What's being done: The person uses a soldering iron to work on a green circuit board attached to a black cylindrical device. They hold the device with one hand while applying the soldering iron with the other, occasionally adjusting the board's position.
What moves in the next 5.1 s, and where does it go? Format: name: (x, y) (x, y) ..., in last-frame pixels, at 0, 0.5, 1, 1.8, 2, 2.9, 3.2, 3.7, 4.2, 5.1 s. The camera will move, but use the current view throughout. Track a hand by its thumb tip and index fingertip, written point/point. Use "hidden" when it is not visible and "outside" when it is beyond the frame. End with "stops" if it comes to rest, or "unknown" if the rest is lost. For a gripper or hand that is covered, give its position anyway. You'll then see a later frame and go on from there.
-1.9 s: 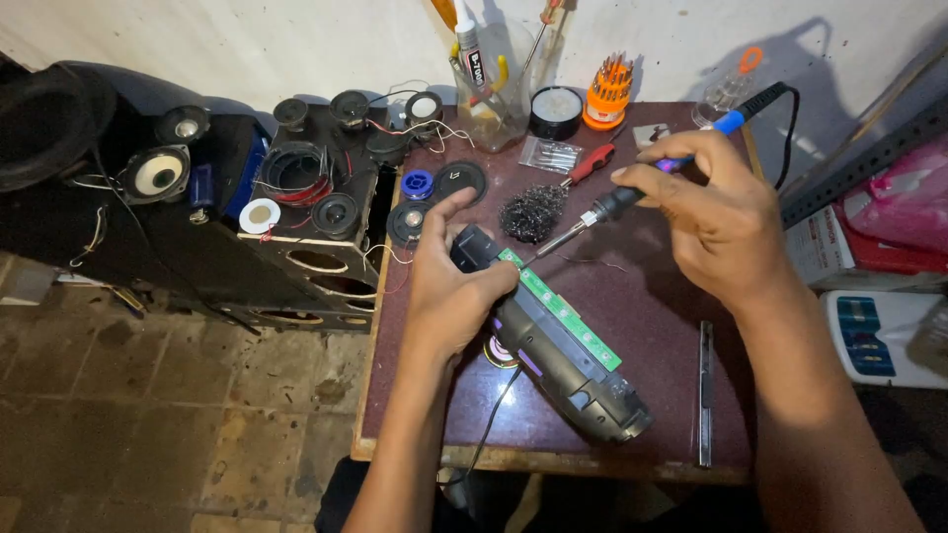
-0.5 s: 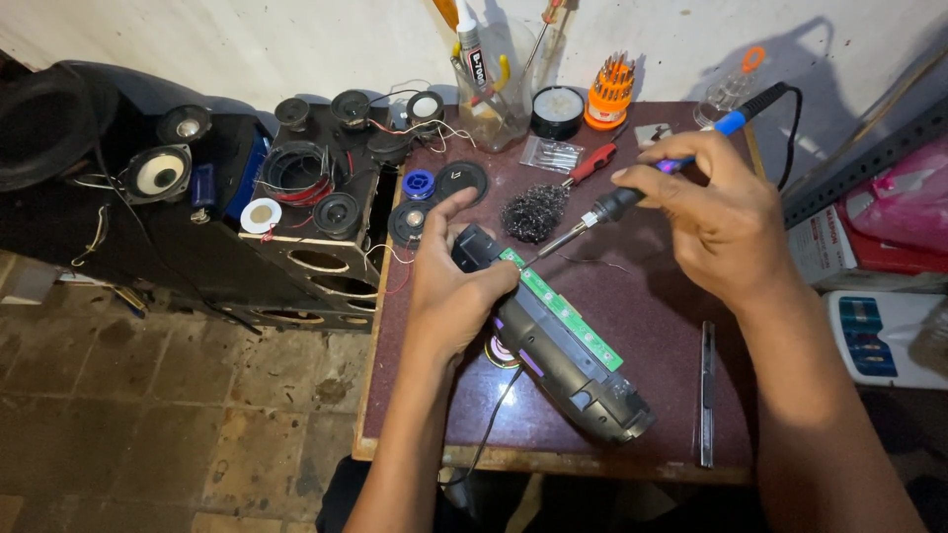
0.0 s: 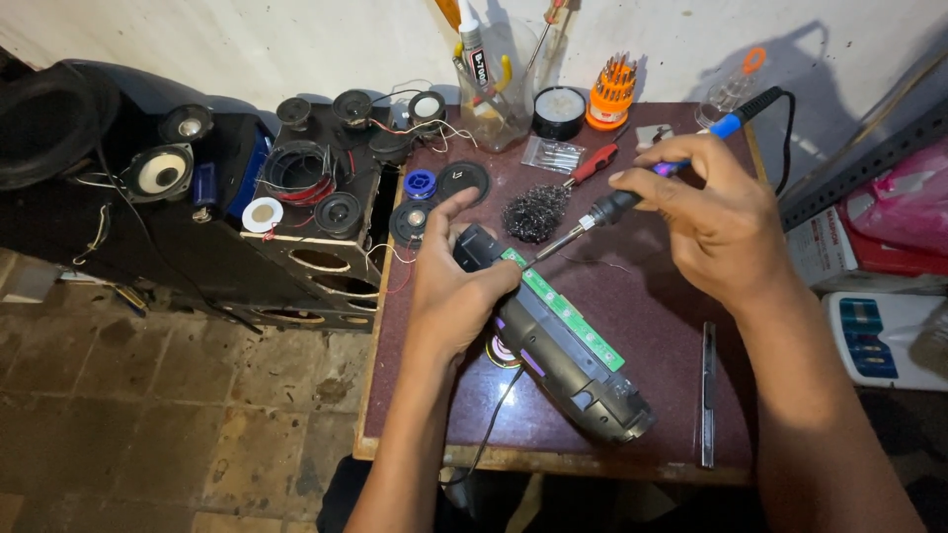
blue and black soldering iron: (649, 182) (666, 171) (682, 162) (686, 161) (685, 162) (687, 161) stops
left hand: (511, 267)/(479, 192) (510, 268)/(478, 193) (510, 269)/(478, 192) (510, 268)/(478, 192) (510, 269)/(478, 192) (506, 276)/(479, 195) (475, 251)/(471, 209) (513, 323)/(509, 277) (459, 299)/(484, 275) (360, 309)/(390, 307)
right hand: (681, 185)/(622, 175) (695, 173)/(637, 166) (707, 160)/(658, 155) (703, 164)/(661, 154) (705, 163)/(660, 153) (697, 161)/(661, 149) (708, 160)/(665, 148) (707, 154)/(664, 141) (702, 153)/(661, 144) (706, 152)/(671, 135)

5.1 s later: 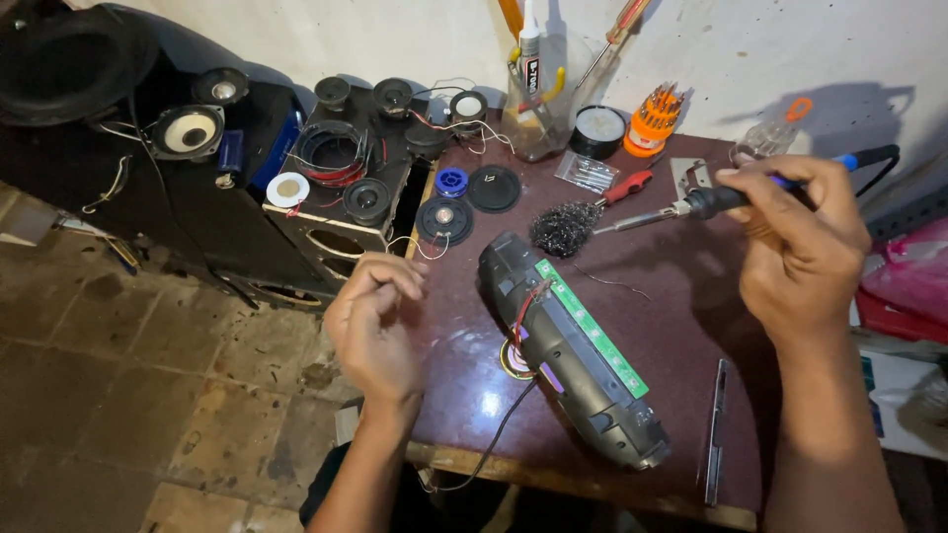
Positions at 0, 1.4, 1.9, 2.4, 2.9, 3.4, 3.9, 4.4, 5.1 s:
blue and black soldering iron: (741, 194) (746, 194) (746, 195) (766, 186) (784, 181) (781, 181) (780, 181) (780, 180) (758, 194)
left hand: (390, 300)/(421, 303) (560, 339)/(548, 290) (560, 340)/(551, 294) (571, 349)/(559, 281) (574, 351)/(561, 278) (575, 352)/(563, 275) (577, 353)/(561, 276) (574, 350)/(557, 274) (542, 320)/(534, 274)
right hand: (757, 193)/(727, 171) (762, 191)/(730, 173) (755, 186)/(730, 173) (802, 207)/(753, 164) (807, 190)/(778, 154) (805, 192)/(775, 154) (796, 178)/(773, 155) (797, 179)/(773, 154) (774, 190)/(740, 172)

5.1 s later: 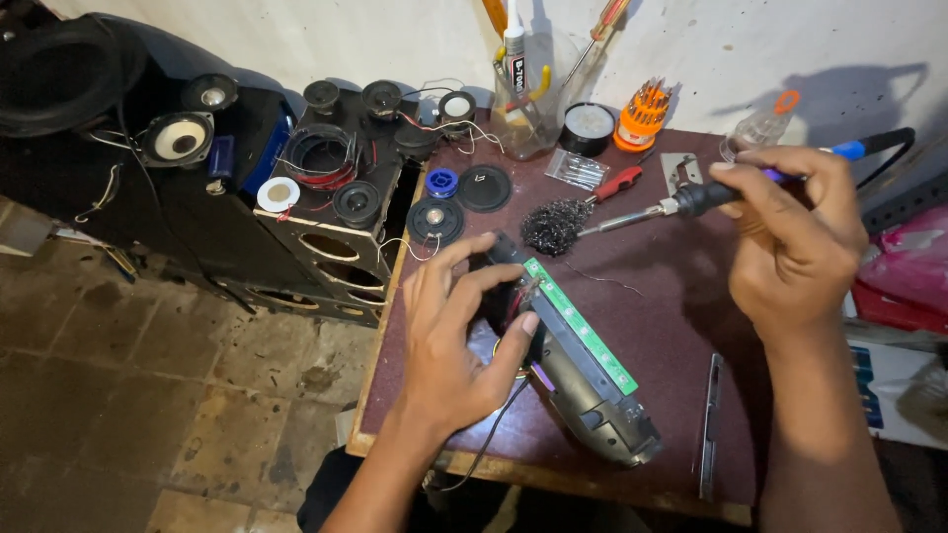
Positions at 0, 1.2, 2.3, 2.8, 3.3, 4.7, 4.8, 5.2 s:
blue and black soldering iron: (742, 187) (736, 185) (737, 185) (723, 200) (732, 197) (731, 212) stops
left hand: (528, 318)/(519, 273) (572, 362)/(563, 310) (530, 321)/(484, 235) (519, 314)/(481, 234) (508, 304)/(477, 230) (490, 315)/(472, 234) (481, 309)/(472, 235) (480, 316)/(468, 234)
right hand: (759, 182)/(723, 166) (748, 180)/(717, 166) (732, 202)/(739, 214) (716, 212)/(735, 223) (710, 202)/(773, 155) (568, 403)/(600, 381) (566, 404)/(606, 379) (572, 399)/(700, 331)

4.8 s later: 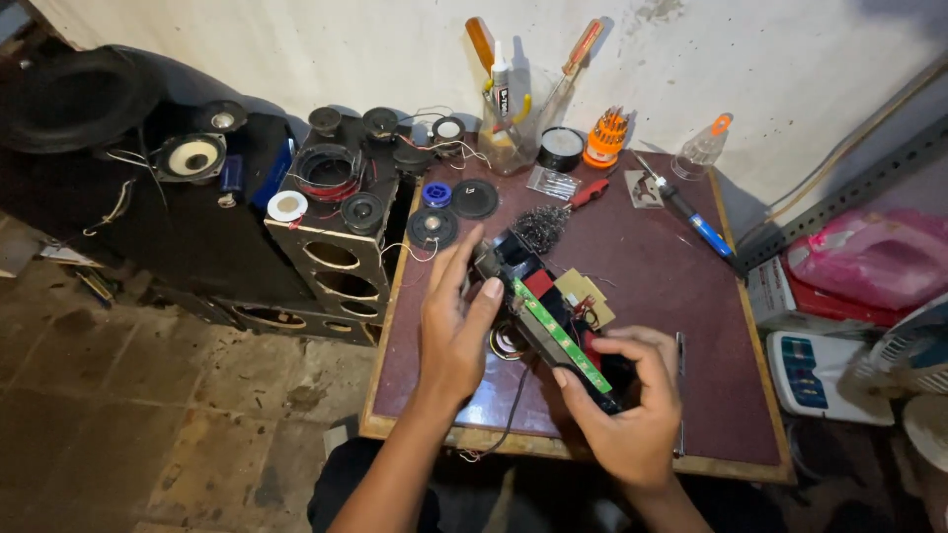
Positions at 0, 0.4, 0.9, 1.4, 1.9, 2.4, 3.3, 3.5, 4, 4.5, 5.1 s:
black cylindrical device with green circuit board: (552, 321) (563, 316) (556, 316) (555, 328) (566, 347) (571, 353) (569, 355) (569, 355) (561, 353) stops
left hand: (493, 281)/(479, 226) (493, 286)/(474, 226) (550, 326)/(472, 224) (567, 338)/(541, 269) (584, 343)/(570, 278) (591, 346)/(572, 278) (591, 357)/(562, 278) (589, 355)/(562, 276) (584, 344)/(564, 289) (580, 335)/(559, 291) (576, 332)/(554, 290)
right hand: (563, 369)/(596, 343) (567, 366)/(668, 300) (571, 383)/(647, 302) (636, 321)/(629, 309) (602, 310)/(596, 278) (611, 307)/(605, 278) (612, 318)/(613, 284) (611, 316)/(611, 284) (597, 316)/(597, 281) (594, 344)/(585, 304) (593, 347)/(579, 311)

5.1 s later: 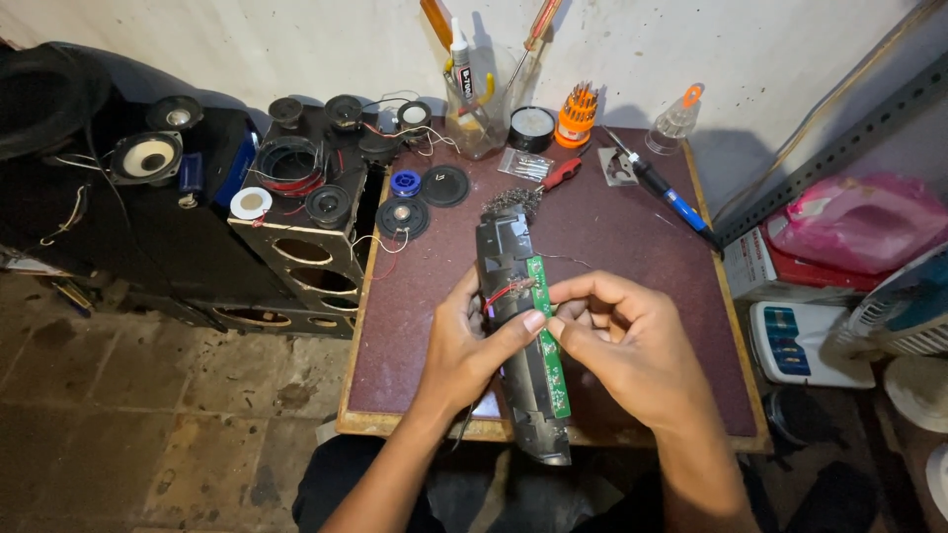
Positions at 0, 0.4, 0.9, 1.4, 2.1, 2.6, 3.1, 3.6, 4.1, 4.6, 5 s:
black cylindrical device with green circuit board: (523, 336) (524, 336) (523, 334) (524, 334) (523, 335) (523, 335) (523, 334) (518, 336) (511, 337) (505, 340) (504, 340)
left hand: (540, 317)/(520, 275) (539, 317)/(520, 275) (539, 315)/(519, 272) (541, 314)/(521, 275) (540, 312)/(520, 275) (537, 313)/(520, 274) (536, 310)/(523, 274) (523, 302)/(523, 283) (499, 302)/(519, 266) (491, 306)/(506, 266) (491, 304)/(506, 265)
right hand: (561, 331)/(546, 295) (558, 330)/(546, 296) (557, 329)/(545, 295) (559, 329)/(544, 295) (553, 328)/(543, 296) (557, 331)/(543, 295) (557, 329)/(542, 294) (537, 329)/(534, 304) (521, 336)/(514, 311) (511, 341)/(504, 318) (512, 339)/(502, 318)

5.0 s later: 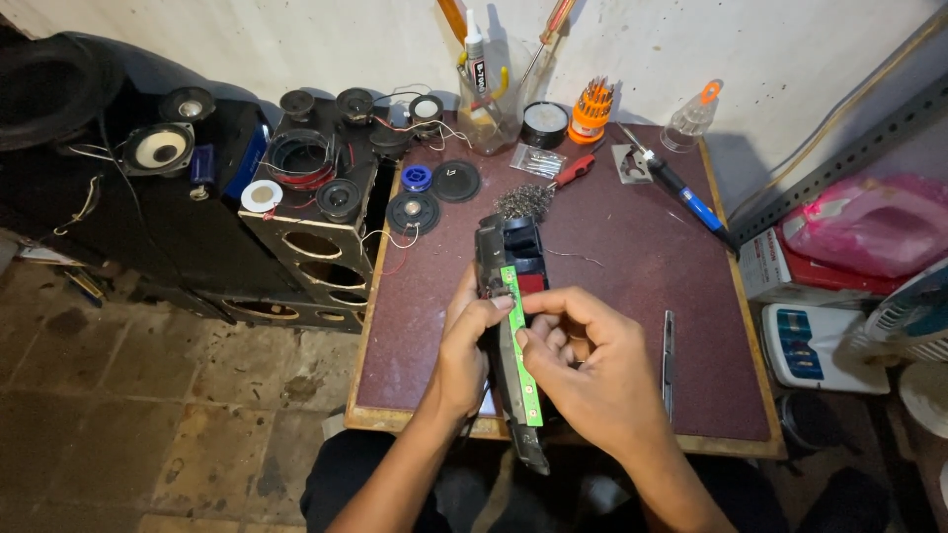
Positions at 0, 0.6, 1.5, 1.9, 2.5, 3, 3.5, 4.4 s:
black cylindrical device with green circuit board: (515, 339) (516, 339) (524, 333) (525, 330) (470, 282) (499, 277) (519, 299) (525, 296)
left hand: (503, 303)/(519, 263) (504, 303)/(520, 267) (517, 317)/(505, 239) (521, 312)/(493, 238) (446, 255)/(434, 245) (500, 244)/(413, 234) (455, 246)/(466, 257) (436, 239)/(444, 239)
right hand: (523, 338)/(515, 317) (523, 339)/(514, 316) (545, 328)/(537, 304) (545, 318)/(542, 294) (558, 402)/(558, 333) (587, 350)/(588, 347) (600, 371)/(599, 373) (605, 357)/(598, 369)

